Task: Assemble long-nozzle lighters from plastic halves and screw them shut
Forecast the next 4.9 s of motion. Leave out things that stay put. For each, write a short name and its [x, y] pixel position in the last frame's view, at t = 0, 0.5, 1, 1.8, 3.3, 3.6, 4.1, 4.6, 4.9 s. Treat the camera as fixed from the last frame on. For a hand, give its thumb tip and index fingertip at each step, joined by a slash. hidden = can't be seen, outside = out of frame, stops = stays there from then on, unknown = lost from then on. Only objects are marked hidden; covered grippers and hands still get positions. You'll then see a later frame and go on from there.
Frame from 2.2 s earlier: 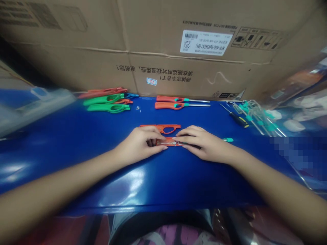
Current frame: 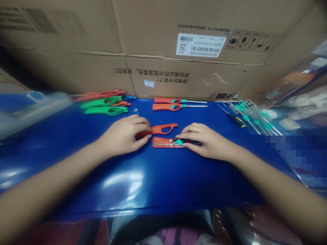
orange lighter body with metal nozzle: [170, 143] [170, 143] [171, 143] [171, 144] [170, 144] [171, 144] [171, 138] [172, 142] [170, 151]
orange plastic cover half: [158, 129] [158, 127] [163, 128] [170, 140] [170, 141] [170, 142] [171, 136] [172, 139] [169, 149]
teal nozzle collar: [228, 142] [228, 142] [228, 142] [228, 142] [227, 141] [226, 140] [228, 127] [226, 138] [221, 140]
left hand: [149, 135]/[152, 133] [148, 131]/[149, 131] [153, 126]/[155, 128] [163, 147]/[165, 137] [162, 147]/[165, 138] [163, 148]/[165, 142] [160, 144]/[163, 139] [163, 138]/[171, 137] [168, 158]/[177, 147]
right hand: [185, 145]/[176, 140] [185, 146]/[177, 143] [183, 142]/[175, 125] [181, 147]/[180, 139] [181, 146]/[176, 139] [179, 147]/[177, 143] [186, 138]/[186, 134] [183, 145]/[176, 139] [181, 153]/[174, 149]

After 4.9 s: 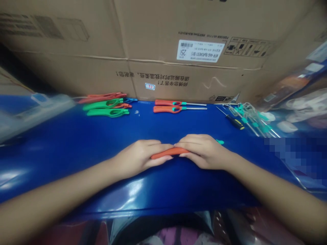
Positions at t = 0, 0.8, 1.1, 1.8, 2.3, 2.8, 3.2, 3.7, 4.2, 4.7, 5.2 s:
orange lighter body with metal nozzle: [171, 152] [171, 143] [168, 139] [168, 142] [166, 144] [168, 143] [171, 138] [171, 139] [171, 142] [169, 145] [178, 151]
orange plastic cover half: [170, 150] [170, 141] [167, 137] [167, 140] [165, 143] [167, 142] [171, 137] [171, 138] [171, 141] [168, 144] [178, 150]
teal nozzle collar: [220, 142] hidden hidden [188, 138] [188, 142] [187, 139] [192, 132] [193, 136] [193, 140] [196, 143] [199, 147]
black and yellow screwdriver: [234, 122] [234, 122] [234, 122] [234, 122] [234, 122] [234, 122] [234, 122] [230, 117] [221, 102] [155, 119] [177, 111]
left hand: [169, 160]/[178, 148] [163, 149]/[168, 141] [158, 142]/[163, 135] [163, 147]/[167, 142] [167, 147]/[159, 156] [166, 149]/[167, 145] [161, 145]/[164, 135] [159, 143]/[163, 135] [160, 146]/[166, 137] [158, 152]/[168, 141] [163, 158]/[172, 147]
right hand: [182, 155]/[175, 151] [186, 145]/[185, 144] [190, 138]/[187, 130] [186, 142]/[184, 136] [189, 144]/[186, 143] [187, 141]/[186, 141] [191, 136]/[190, 135] [225, 121]/[232, 114] [218, 106]/[214, 106] [159, 120]/[158, 122] [185, 99]/[184, 106]

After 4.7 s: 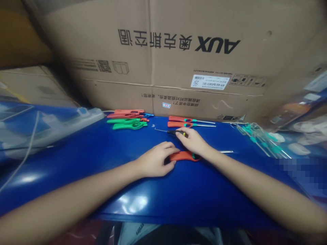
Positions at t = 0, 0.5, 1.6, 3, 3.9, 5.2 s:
orange lighter body with metal nozzle: [184, 157] [193, 163] [194, 163] [191, 164] [190, 165] [192, 164]
orange plastic cover half: [183, 155] [193, 161] [193, 162] [190, 163] [189, 164] [192, 163]
black and yellow screwdriver: [177, 133] [194, 127] [197, 128] [200, 138] [195, 141] [192, 144]
left hand: [174, 162]/[182, 153] [179, 168]/[187, 159] [179, 150]/[178, 153] [182, 172]/[189, 161] [181, 171]/[187, 165] [183, 173]/[187, 164]
right hand: [175, 134]/[174, 135] [199, 117]/[197, 123] [202, 117]/[197, 124] [197, 139]/[193, 138] [186, 154]/[182, 134] [193, 144]/[182, 133]

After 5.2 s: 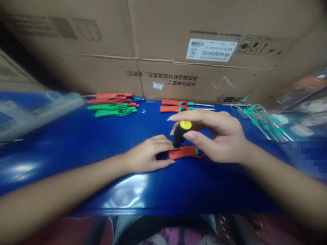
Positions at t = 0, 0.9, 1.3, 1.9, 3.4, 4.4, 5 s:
black and yellow screwdriver: [181, 133] [189, 136] [190, 137] [183, 135] [185, 133] [183, 135] [183, 137]
right hand: [185, 132]/[171, 118] [182, 138]/[174, 126] [180, 143]/[172, 126] [189, 137]/[169, 124] [183, 132]/[170, 108] [183, 141]/[165, 126] [179, 143]/[168, 129]

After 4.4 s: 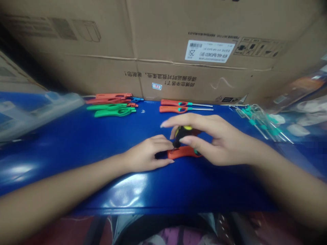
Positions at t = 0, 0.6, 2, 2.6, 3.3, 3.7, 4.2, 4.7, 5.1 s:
orange lighter body with metal nozzle: [184, 152] [182, 154] [185, 154] [180, 146] [174, 103] [174, 101] [177, 100] [174, 102] [174, 102]
orange plastic cover half: [184, 151] [182, 152] [184, 152] [180, 145] [173, 101] [174, 99] [177, 99] [174, 100] [174, 100]
teal nozzle collar: hidden hidden hidden [203, 145] [192, 101] stops
black and yellow screwdriver: [182, 134] [180, 136] [186, 129] [222, 123] [241, 120] [241, 118] [240, 117] [252, 127] [252, 127]
left hand: [174, 162]/[179, 153] [174, 162]/[176, 155] [173, 160]/[178, 151] [170, 149]/[173, 142] [168, 104]/[166, 101] [168, 101]/[167, 99] [171, 106]/[171, 104] [130, 109]/[128, 106] [112, 103]/[109, 101]
right hand: [182, 140]/[164, 126] [177, 142]/[167, 129] [180, 132]/[177, 123] [219, 128]/[219, 126] [242, 131]/[235, 123] [242, 130]/[235, 121] [238, 127]/[232, 119] [201, 135]/[196, 138] [200, 136]/[197, 138]

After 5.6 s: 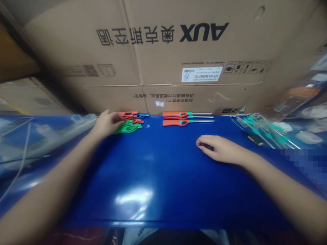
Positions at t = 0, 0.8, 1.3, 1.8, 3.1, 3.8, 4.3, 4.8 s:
red plastic lighter half: [127, 115] [171, 148] [176, 152] [184, 157] [184, 161] [183, 159] [181, 155] [177, 154]
red plastic lighter half: [127, 118] [171, 150] [177, 154] [176, 149] [184, 146] stops
metal nozzle with white wires: hidden hidden hidden hidden hidden [254, 122] [242, 114] [199, 139]
left hand: [122, 122]/[121, 121] [171, 153]/[172, 152] [175, 160]/[176, 142] [173, 154]/[173, 139] [167, 159]/[177, 156] [175, 163]/[179, 157] [173, 160]/[177, 155] [173, 157]/[172, 150]
right hand: [202, 148]/[199, 150] [192, 158]/[183, 150] [190, 158]/[194, 155] [198, 147]/[203, 152] [233, 126]/[234, 123] [252, 131]/[253, 130] [241, 117]/[240, 116] [202, 139]/[200, 142]

